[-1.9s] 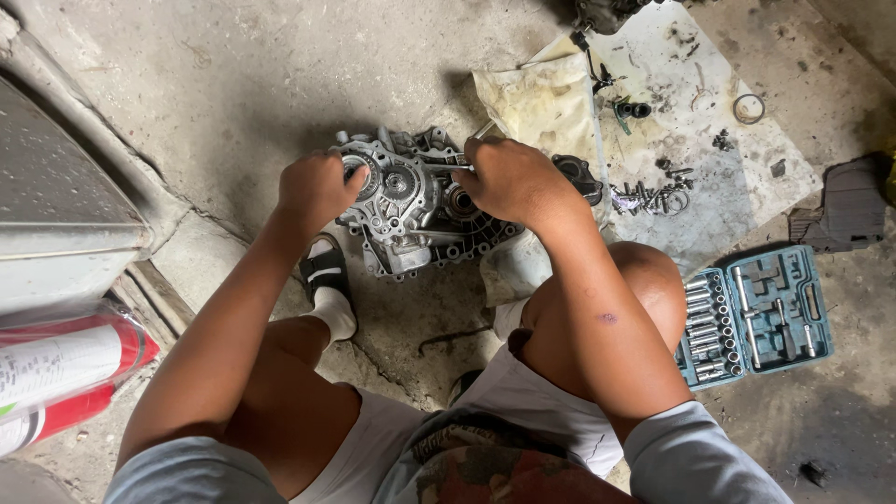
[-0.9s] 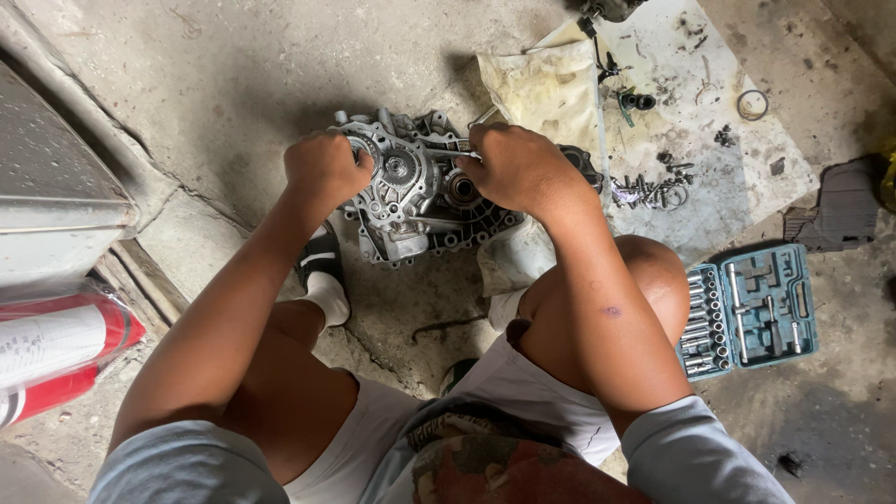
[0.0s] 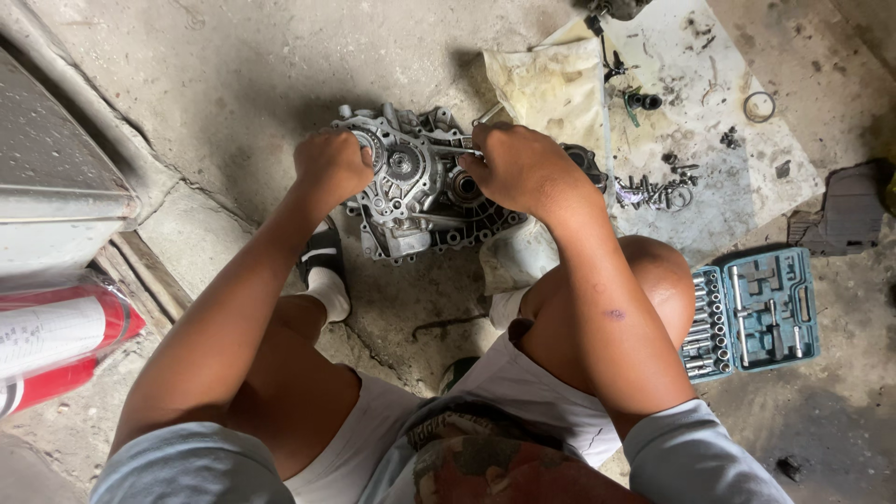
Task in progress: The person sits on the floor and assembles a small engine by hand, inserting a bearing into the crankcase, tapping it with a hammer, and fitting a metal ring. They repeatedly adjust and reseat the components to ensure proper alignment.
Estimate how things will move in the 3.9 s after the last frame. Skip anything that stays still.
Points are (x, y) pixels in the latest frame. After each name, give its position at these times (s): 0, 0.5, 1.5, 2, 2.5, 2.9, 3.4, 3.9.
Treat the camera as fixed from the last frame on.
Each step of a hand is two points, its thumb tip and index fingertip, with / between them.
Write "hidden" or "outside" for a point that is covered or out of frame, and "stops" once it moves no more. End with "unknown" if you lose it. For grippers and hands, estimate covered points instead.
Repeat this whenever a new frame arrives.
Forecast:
yellow-handled soft-face hammer: hidden (646, 382) (625, 367) (408, 116) (312, 106) (307, 112) (278, 163) (279, 164)
slim steel hand tool: (459, 151) (695, 288) hidden hidden hidden hidden hidden hidden
round steel bearing gear: (365, 151) (342, 163) (357, 146) (348, 139) (349, 135) (349, 134) (350, 127) (355, 126)
left hand: (363, 152)/(344, 169) (347, 167)/(305, 144) (377, 156)/(346, 119) (367, 144)/(332, 116) (368, 141)/(329, 110) (369, 141)/(329, 107) (373, 145)/(333, 110) (375, 146)/(333, 111)
right hand: (459, 160)/(482, 158) (738, 248)/(727, 248) (624, 366)/(649, 373) (478, 145)/(480, 96) (397, 127)/(380, 87) (394, 133)/(379, 93) (389, 175)/(354, 144) (385, 174)/(352, 145)

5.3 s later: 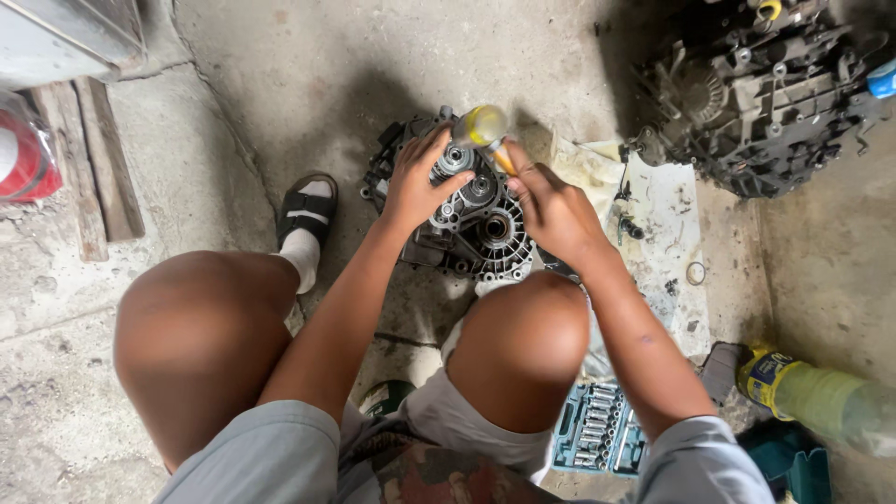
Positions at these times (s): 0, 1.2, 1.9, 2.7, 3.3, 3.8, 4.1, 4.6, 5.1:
yellow-handled soft-face hammer: (500, 154) (667, 175) (679, 185) (622, 331) hidden hidden hidden hidden hidden
round steel bearing gear: (455, 155) (454, 163) (454, 172) (443, 169) (443, 169) (440, 151) (425, 156) stops
left hand: (473, 174)/(452, 122) (453, 167)/(437, 143) (459, 169)/(435, 152) (426, 162)/(407, 149) (408, 160)/(381, 152) (401, 148)/(399, 144) (427, 188)/(435, 119) (429, 186)/(438, 142) (430, 186)/(434, 150)
right hand: (515, 188)/(510, 143) (658, 201)/(676, 173) (669, 200)/(689, 169) (620, 340)/(617, 341) (595, 326)/(591, 318) (442, 134)/(468, 147) (434, 149)/(470, 148) (436, 165)/(465, 151) (442, 177)/(462, 143)

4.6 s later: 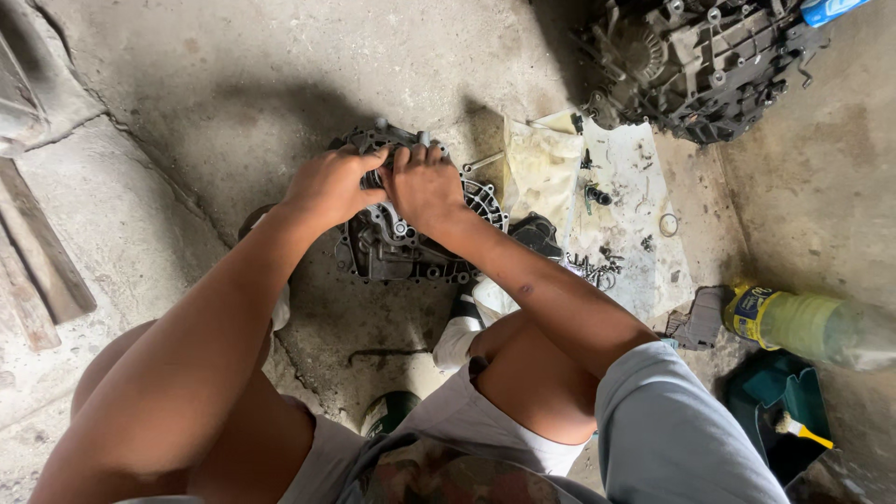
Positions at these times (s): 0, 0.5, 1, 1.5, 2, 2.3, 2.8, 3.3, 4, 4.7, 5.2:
round steel bearing gear: (374, 179) (376, 178) (381, 175) (390, 173) (384, 172) (385, 172) (391, 169) (391, 171) (393, 172) (384, 167) (386, 168)
small metal ring: hidden hidden hidden hidden hidden hidden hidden (471, 143) (445, 165) (398, 169) (396, 169)
left hand: (382, 204)/(383, 155) (384, 203)/(381, 164) (390, 203)/(370, 180) (396, 197)/(382, 168) (393, 196)/(376, 174) (387, 198)/(377, 168) (386, 195)/(385, 153) (390, 202)/(399, 168) (396, 190)/(393, 159) (392, 189)/(388, 148) (392, 191)/(388, 149)
right hand: (385, 180)/(413, 160) (394, 192)/(408, 152) (412, 183)/(398, 148) (413, 190)/(399, 155) (407, 187)/(402, 157) (405, 186)/(393, 153) (410, 156)/(400, 148) (469, 136)/(458, 128) (434, 147)/(418, 152) (395, 169)/(384, 155) (399, 176)/(393, 165)

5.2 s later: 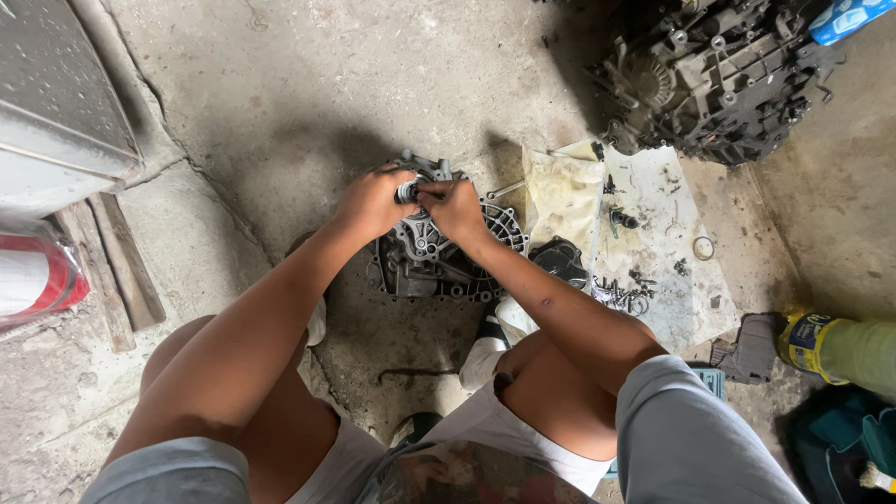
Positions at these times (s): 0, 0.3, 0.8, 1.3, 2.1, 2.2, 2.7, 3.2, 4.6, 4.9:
right hand: (420, 197)/(415, 188) (420, 194)/(415, 183) (427, 206)/(418, 193) (419, 199)/(419, 203) (434, 182)/(424, 168) (429, 181)/(421, 167) (423, 192)/(416, 167) (429, 203)/(408, 176) (411, 202)/(419, 178) (421, 208)/(415, 180)

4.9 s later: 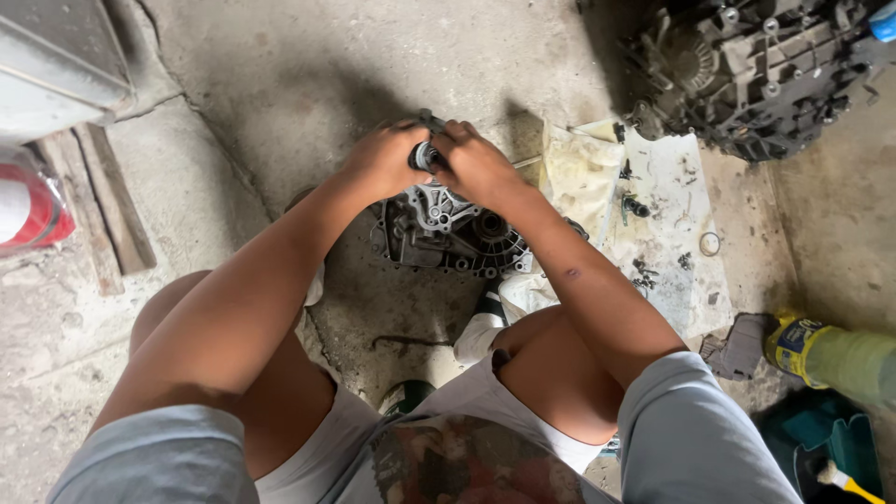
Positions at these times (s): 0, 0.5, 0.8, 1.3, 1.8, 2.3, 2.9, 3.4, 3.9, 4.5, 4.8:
right hand: (437, 175)/(434, 144) (430, 165)/(449, 146) (422, 164)/(449, 143) (443, 165)/(433, 147) (437, 167)/(438, 147) (445, 177)/(431, 139) (443, 170)/(432, 139) (443, 169)/(433, 139) (453, 174)/(431, 140) (448, 168)/(433, 142) (446, 169)/(437, 140)

